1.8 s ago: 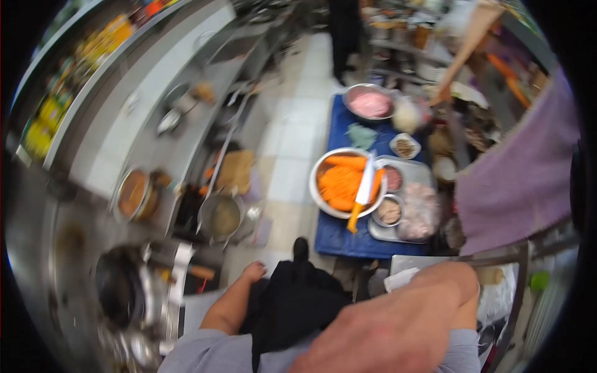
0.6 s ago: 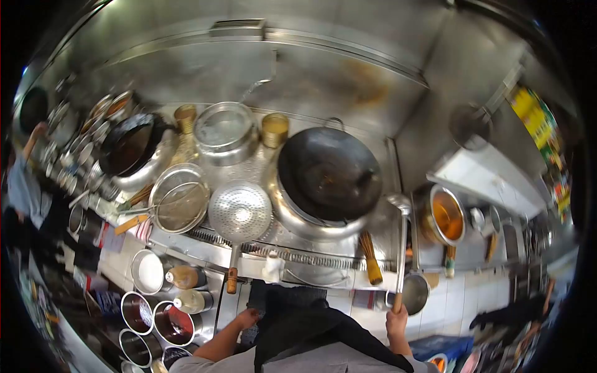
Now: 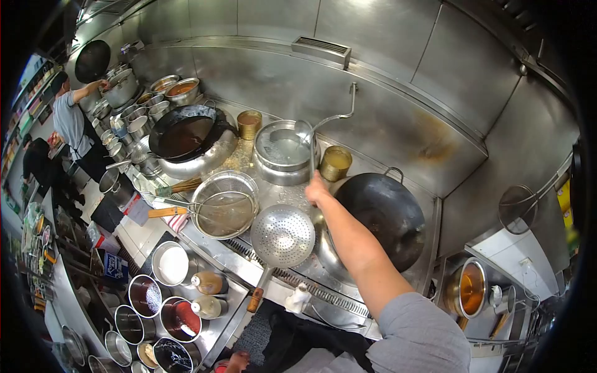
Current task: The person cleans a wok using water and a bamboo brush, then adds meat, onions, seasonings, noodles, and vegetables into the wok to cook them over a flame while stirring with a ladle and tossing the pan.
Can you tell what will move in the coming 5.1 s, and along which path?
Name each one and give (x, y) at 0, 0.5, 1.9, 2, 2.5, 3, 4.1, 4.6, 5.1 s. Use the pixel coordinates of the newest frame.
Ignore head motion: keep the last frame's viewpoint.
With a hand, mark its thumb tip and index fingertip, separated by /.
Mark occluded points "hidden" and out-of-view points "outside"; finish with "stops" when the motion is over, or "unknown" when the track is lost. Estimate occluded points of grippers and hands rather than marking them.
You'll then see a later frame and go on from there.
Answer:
black wok: (384, 216) (384, 216) (384, 216) (384, 216) (375, 227) (376, 221) (375, 223) stops
long steel ladle with wooden handle: (312, 154) (341, 164) (408, 318) stops
bamboo wok brush: (390, 313) (390, 313) (390, 313) (391, 309) (405, 270) (357, 242) (387, 254) (387, 259) (383, 252)
folded white cloth: (298, 299) (298, 299) (356, 287) (366, 278) (331, 231) (333, 238) (334, 237) (333, 234) (332, 232)
left hand: (247, 353)/(249, 356) (249, 355)/(248, 357) (358, 275)/(361, 279) (366, 266)/(368, 273) (343, 231)/(330, 227) (341, 243)/(328, 236) stops
right hand: (311, 189)/(316, 169) (354, 183)/(352, 181) (398, 336)/(410, 319) (385, 330)/(399, 311) (417, 298)/(421, 275) (365, 248)/(367, 242) (399, 257)/(398, 249) (400, 266)/(400, 257) (393, 261)/(394, 253)

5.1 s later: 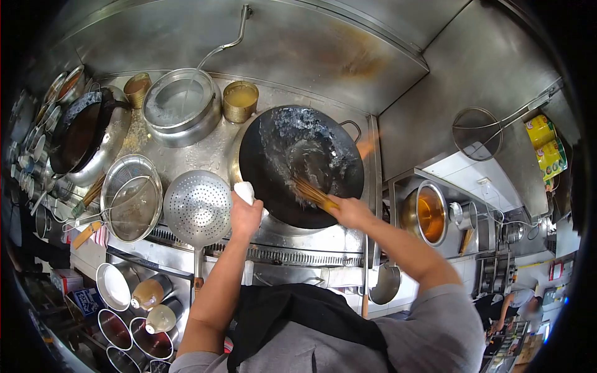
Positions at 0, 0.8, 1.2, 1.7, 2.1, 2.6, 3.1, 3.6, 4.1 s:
black wok: (301, 166) (302, 165) (301, 164) (304, 165) (306, 164) (308, 166) (305, 173) (350, 180) (297, 190)
bamboo wok brush: (317, 196) (329, 132) (316, 130) (341, 143) (328, 196) (302, 202) (388, 244) (382, 222) (416, 189)
folded white cloth: (245, 193) (247, 194) (248, 196) (249, 196) (249, 197) (250, 196) (253, 203) (324, 251) (241, 234)
left hand: (258, 202)/(239, 195) (258, 203)/(243, 196) (262, 201)/(244, 196) (261, 204)/(249, 195) (262, 206)/(252, 196) (262, 201)/(259, 200) (265, 219)/(258, 206) (331, 259)/(320, 243) (253, 242)/(247, 234)
right hand: (332, 209)/(332, 196) (338, 149)/(342, 140) (316, 151)/(325, 140) (351, 153)/(354, 148) (343, 211)/(341, 194) (317, 214)/(316, 199) (387, 258)/(386, 249) (383, 228)/(375, 229) (418, 202)/(414, 192)

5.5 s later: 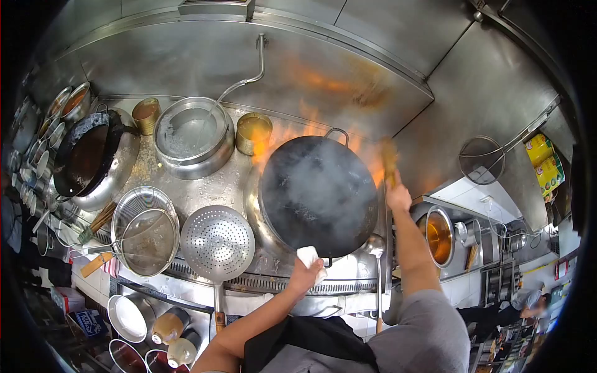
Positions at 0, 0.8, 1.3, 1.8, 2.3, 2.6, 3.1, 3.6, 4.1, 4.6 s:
long steel ladle with wooden handle: (379, 280) (379, 280) (379, 280) (379, 280) (379, 280) (375, 283) (446, 278) (454, 282) (385, 246) (401, 234)
bamboo wok brush: (390, 163) (298, 211) (304, 196) (417, 211) (354, 289) stops
folded white cloth: (310, 259) (305, 258) (304, 259) (258, 291) (253, 299) hidden hidden hidden (254, 304) (254, 304)
left hand: (320, 260)/(312, 255) (314, 259)/(309, 256) (314, 260)/(311, 260) (266, 306)/(260, 287) (262, 311)/(240, 290) (331, 286)/(334, 271) (333, 286)/(336, 268) (325, 299)/(324, 278) (295, 327)/(298, 309) (285, 346)/(283, 330)
right hand: (384, 180)/(393, 177) (307, 216)/(309, 206) (316, 214)/(321, 210) (425, 229)/(426, 218) (370, 308)/(368, 296) (375, 328)/(380, 320) (428, 327)/(437, 311) (436, 320)/(447, 306) (394, 312)/(405, 286) (417, 292)/(420, 267)

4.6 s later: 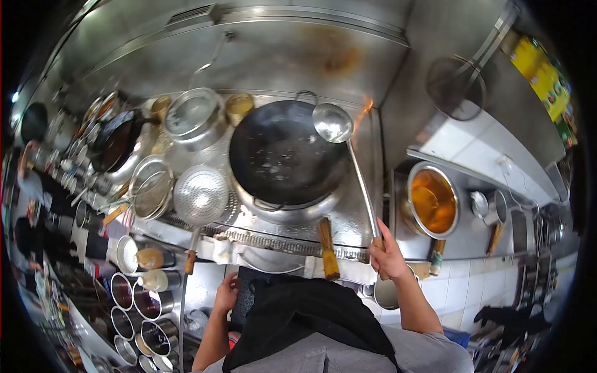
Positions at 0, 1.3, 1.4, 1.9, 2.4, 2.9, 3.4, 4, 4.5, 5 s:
long steel ladle with wooden handle: (359, 182) (335, 212) (385, 218) (328, 228) (309, 192) hidden hidden hidden hidden hidden
left hand: (235, 291)/(237, 274) (228, 300)/(236, 290) (232, 296)/(240, 288) (246, 297)/(256, 294) (218, 320)/(224, 312) (235, 362)/(229, 354) outside outside outside outside
right hand: (371, 251)/(378, 220) (354, 287)/(361, 255) (376, 299)/(399, 267) (340, 304)/(346, 276) (327, 243)/(333, 235) (160, 325)/(152, 326) unknown

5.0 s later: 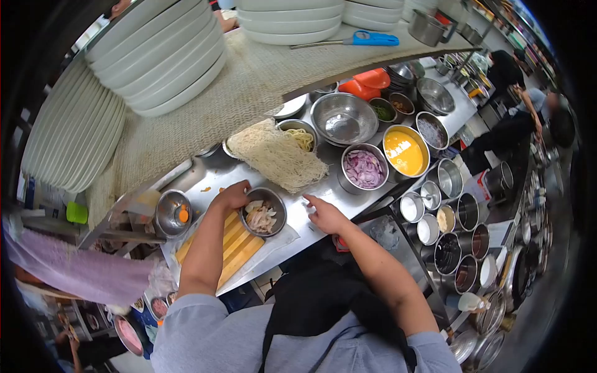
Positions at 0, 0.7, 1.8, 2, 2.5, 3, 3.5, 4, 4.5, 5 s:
long steel ladle with wooden handle: hidden outside hidden hidden hidden (474, 317) (420, 225) (413, 239) (429, 241) (453, 283)
small steel bowl of meat: (263, 213) (359, 259) (429, 363) (430, 368) (422, 348) (375, 277) (362, 240) (365, 227) (353, 231) (355, 245)
scoop of sliced red onion: hidden hidden hidden hidden hidden hidden hidden (351, 171) (361, 171) (394, 188)
left hand: (248, 202)/(250, 192) (357, 247)/(361, 239) (441, 358)/(445, 353) (442, 362)/(445, 358) (432, 338)/(435, 333) (367, 269)/(374, 246) (348, 226)/(337, 191) (346, 214)/(331, 177) (337, 217)/(329, 177) (337, 238)/(332, 226)
right hand: (309, 215)/(304, 201) outside outside unknown

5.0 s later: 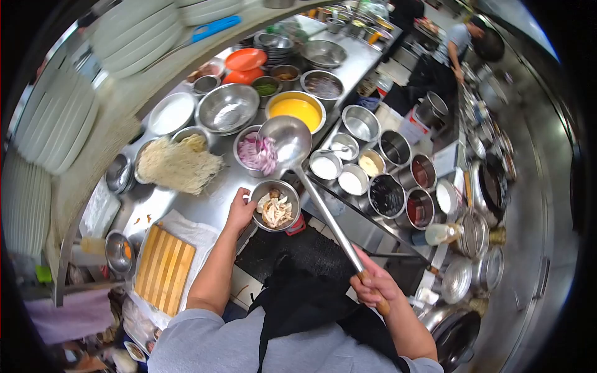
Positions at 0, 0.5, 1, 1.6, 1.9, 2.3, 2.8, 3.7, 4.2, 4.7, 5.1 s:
long steel ladle with wooden handle: (324, 210) (428, 337) (443, 370) (433, 360) (442, 359) (440, 359) (436, 359) (434, 366) (440, 367) (433, 361) outside
small steel bowl of meat: (274, 205) (393, 274) (414, 318) (396, 288) (396, 300) (409, 306) (399, 311) (399, 324) (400, 323) (417, 310) (429, 310)
scoop of sliced red onion: (265, 155) (452, 293) (459, 352) (456, 342) (462, 343) (458, 347) (452, 349) (450, 350) (449, 350) (455, 350) (456, 349)
left hand: (255, 204)/(250, 196) (387, 260)/(390, 255) (417, 307)/(419, 302) (396, 275)/(398, 272) (401, 286)/(403, 283) (411, 295)/(414, 292) (403, 299)/(406, 295) (402, 314)/(405, 310) (403, 313)/(406, 309) (421, 298)/(423, 296) (435, 297)/(439, 295)
right hand: (368, 281)/(352, 247) outside/(405, 372) outside (406, 368)/(420, 368) (411, 370)/(422, 370) (411, 369)/(426, 369) (411, 365)/(424, 365) (409, 372)/(422, 371) (421, 371)/(431, 371) outside outside

